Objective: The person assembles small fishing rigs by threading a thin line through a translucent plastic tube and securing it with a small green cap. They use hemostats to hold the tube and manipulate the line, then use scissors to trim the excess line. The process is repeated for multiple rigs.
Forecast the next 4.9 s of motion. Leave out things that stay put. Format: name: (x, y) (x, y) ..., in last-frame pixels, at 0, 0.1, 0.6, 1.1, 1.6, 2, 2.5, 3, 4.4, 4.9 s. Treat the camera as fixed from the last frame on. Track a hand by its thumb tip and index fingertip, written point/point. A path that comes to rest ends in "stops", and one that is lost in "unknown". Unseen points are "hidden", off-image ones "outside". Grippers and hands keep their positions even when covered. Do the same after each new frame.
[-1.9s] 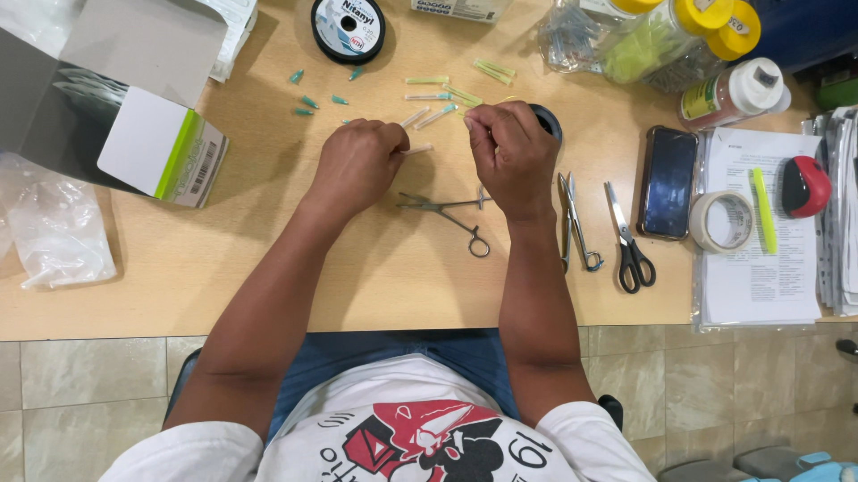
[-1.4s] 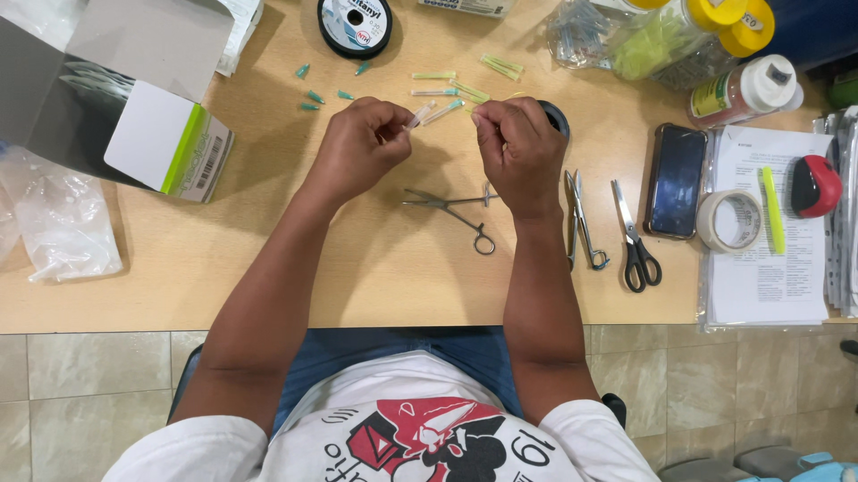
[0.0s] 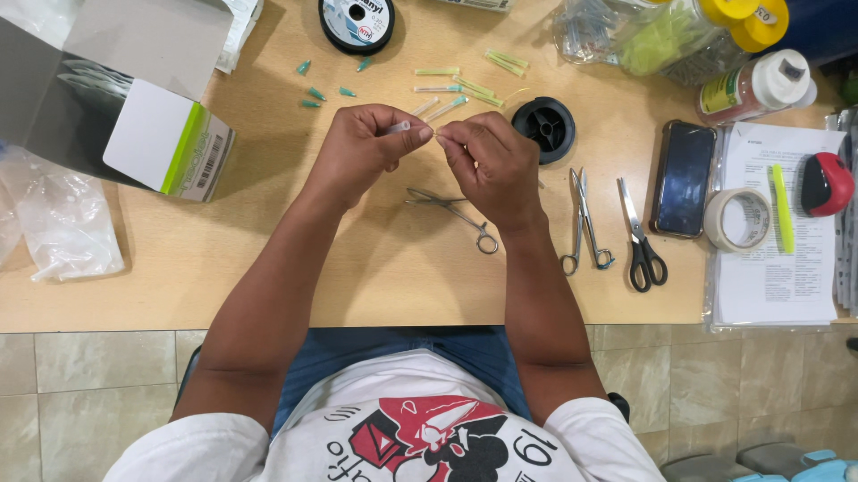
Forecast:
translucent plastic tube: (397, 129) (399, 127) (417, 119) (425, 133) (427, 138) (426, 138) (424, 140) (412, 140) (415, 149) (414, 147)
small rig of thin yellow-green line: (437, 134) (437, 134) (446, 133) (441, 136) (440, 139) (439, 138) (438, 140) (429, 141) (431, 153) (429, 155)
left hand: (432, 131)/(426, 130) (432, 134)/(426, 135) (421, 121)/(438, 128) (422, 136)/(442, 128) (429, 143)/(441, 140) (430, 139)/(440, 136) (429, 149)/(437, 146) (426, 145)/(428, 145) (428, 161)/(427, 162) (427, 149)/(424, 148)
right hand: (446, 132)/(444, 133) (442, 130)/(443, 133) (453, 131)/(451, 134) (455, 133)/(456, 137) (454, 131)/(451, 141) (454, 131)/(451, 143) (450, 135)/(447, 145) (443, 135)/(435, 148) (435, 158)/(430, 139) (431, 153)/(432, 134)

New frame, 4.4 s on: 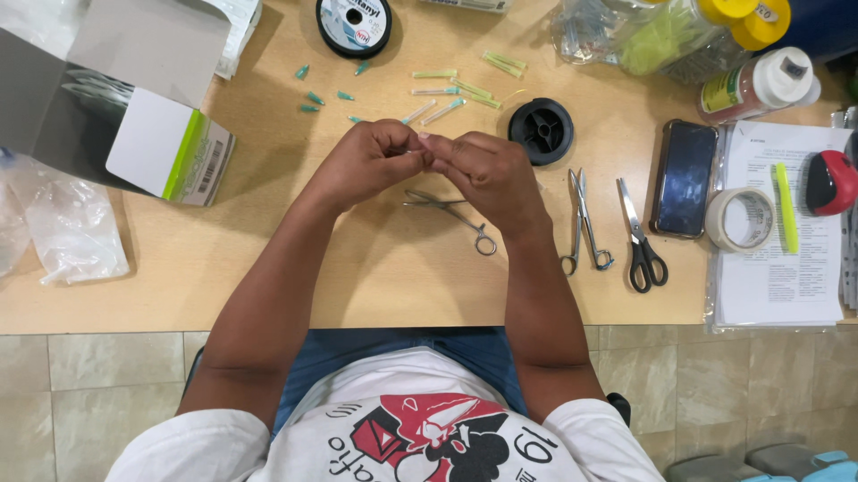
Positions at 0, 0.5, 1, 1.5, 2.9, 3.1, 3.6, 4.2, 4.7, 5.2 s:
right hand: (430, 161)/(425, 142) (426, 156)/(427, 137) (417, 172)/(421, 141) (421, 161)/(422, 149) (431, 155)/(431, 149) (430, 156)/(433, 156) (428, 163)/(431, 165) (427, 159)/(427, 164) (424, 169)/(429, 173) (426, 160)/(429, 165)

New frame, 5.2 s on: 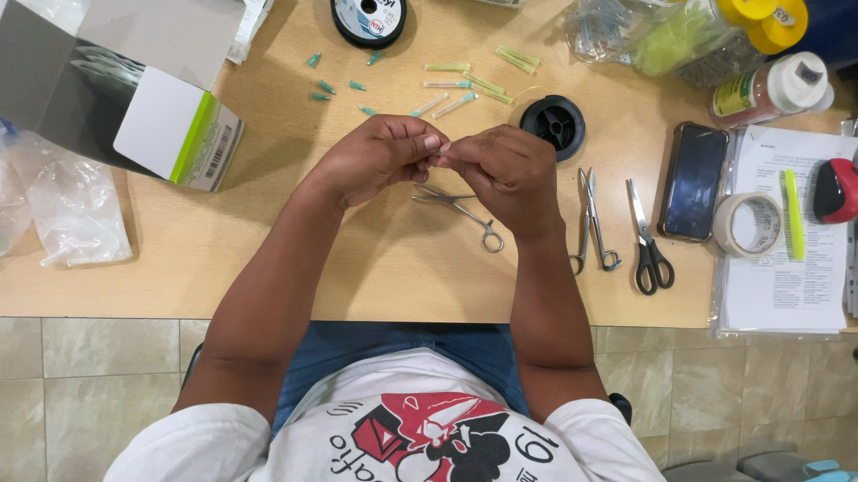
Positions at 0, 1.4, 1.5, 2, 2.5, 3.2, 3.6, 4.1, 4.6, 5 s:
translucent plastic tube: (436, 147) (368, 73) (367, 67) (363, 69) (363, 75) (357, 71) stops
capped needle with green hub: (454, 104) (454, 104) (454, 104) (455, 111) (449, 95) (440, 122) (448, 134) (451, 152) (449, 157) (459, 139)
left hand: (441, 141)/(447, 149) (371, 69)/(370, 71) (361, 68)/(364, 63) (360, 74)/(363, 57) (369, 79)/(361, 72) (441, 126)/(436, 124) (449, 143)/(441, 145) (440, 158)/(454, 159) (444, 162)/(455, 168) (447, 138)/(455, 141)
right hand: (439, 151)/(442, 157) (437, 140)/(422, 108) (432, 147)/(419, 120) (438, 142)/(428, 127) (433, 135)/(421, 113) (444, 127)/(448, 121) (453, 117)/(465, 145) (451, 131)/(464, 164) (444, 140)/(469, 170) (463, 119)/(483, 161)

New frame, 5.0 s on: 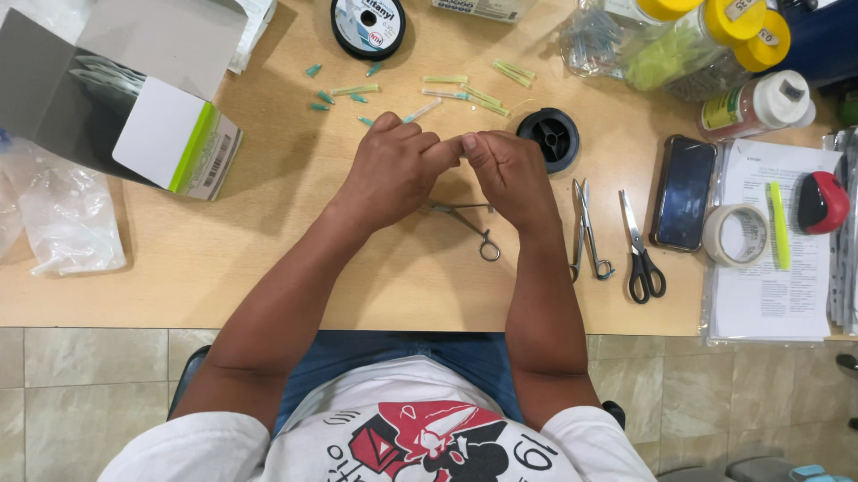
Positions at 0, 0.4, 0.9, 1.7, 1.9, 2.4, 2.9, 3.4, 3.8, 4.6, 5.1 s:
translucent plastic tube: (355, 90) (355, 90) (355, 90) (355, 90) (355, 90) (355, 90) (355, 90) (355, 90) (377, 67) (412, 42) (412, 42)
black spool of neon green line: (547, 139) (547, 139) (547, 139) (557, 133) (588, 114) (613, 112) (592, 114) (539, 116) (537, 116) (538, 117) (529, 121)
capped needle with green hub: (460, 153) (448, 181) (431, 171) (422, 155) stops
capped needle with green hub: (538, 184) (538, 184) (538, 184) (538, 184) (538, 184) (550, 178) (428, 121) (406, 107) stops
left hand: (447, 151)/(454, 153) (430, 189)/(457, 186) (417, 173)/(422, 163) (411, 150)/(412, 124) (415, 132)/(411, 111) (533, 180)/(530, 187) (403, 114)/(404, 125) (344, 78)/(353, 73) (348, 75)/(362, 55) (348, 81)/(370, 78) (419, 98)/(416, 84)
right hand: (463, 133)/(482, 174) (458, 157)/(471, 187) (433, 178)/(443, 168) (523, 142)/(572, 92) (562, 115)/(609, 81) (587, 108)/(637, 80) (563, 114)/(616, 80) (508, 125)/(553, 79) (504, 128)/(549, 80) (506, 129)/(551, 82) (495, 135)/(541, 82)

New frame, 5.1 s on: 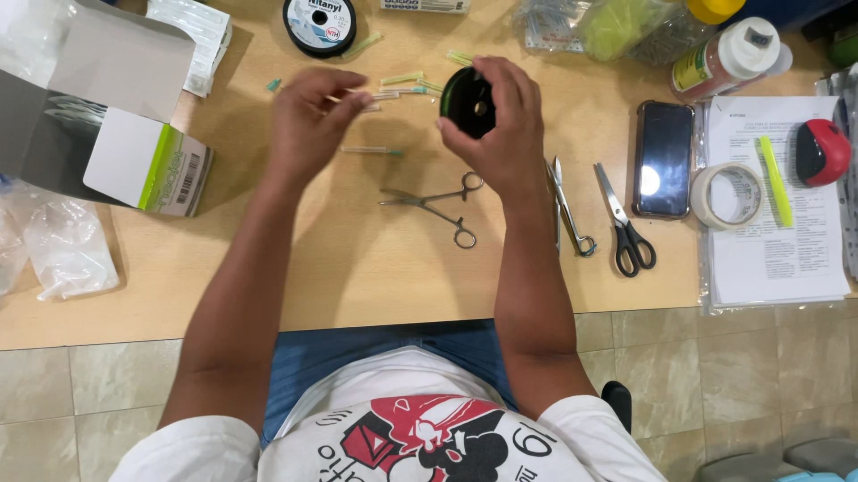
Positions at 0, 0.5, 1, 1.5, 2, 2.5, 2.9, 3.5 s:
black spool of neon green line: (471, 103) (418, 127) (444, 113) (442, 114) (430, 117) (425, 128) (424, 126) (440, 137)
left hand: (367, 97)/(363, 84) (393, 129)/(404, 115) (344, 95)/(363, 89) (411, 144)/(416, 130) (373, 111)/(380, 119) (382, 130)/(379, 113) (366, 121)/(370, 119) (305, 125)/(311, 123)
right hand: (445, 122)/(477, 64) (398, 149)/(411, 91) (443, 120)/(456, 67) (443, 107)/(476, 90) (434, 122)/(449, 93) (429, 137)/(438, 108) (431, 134)/(442, 109) (451, 135)/(463, 103)

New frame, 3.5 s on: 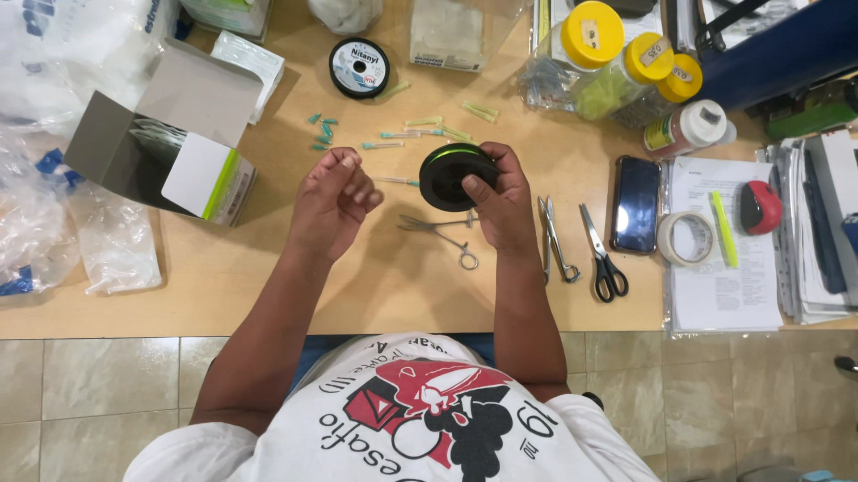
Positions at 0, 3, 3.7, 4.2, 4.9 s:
black spool of neon green line: (459, 177) (546, 243) (523, 231) (504, 224) (504, 224)
steel surgical scissors: (552, 241) (552, 241) (552, 241) (567, 235) (579, 254)
right hand: (468, 176)/(480, 151) (524, 257)/(529, 236) (509, 236)/(547, 224) (549, 259)/(564, 246) (552, 286)/(565, 283)

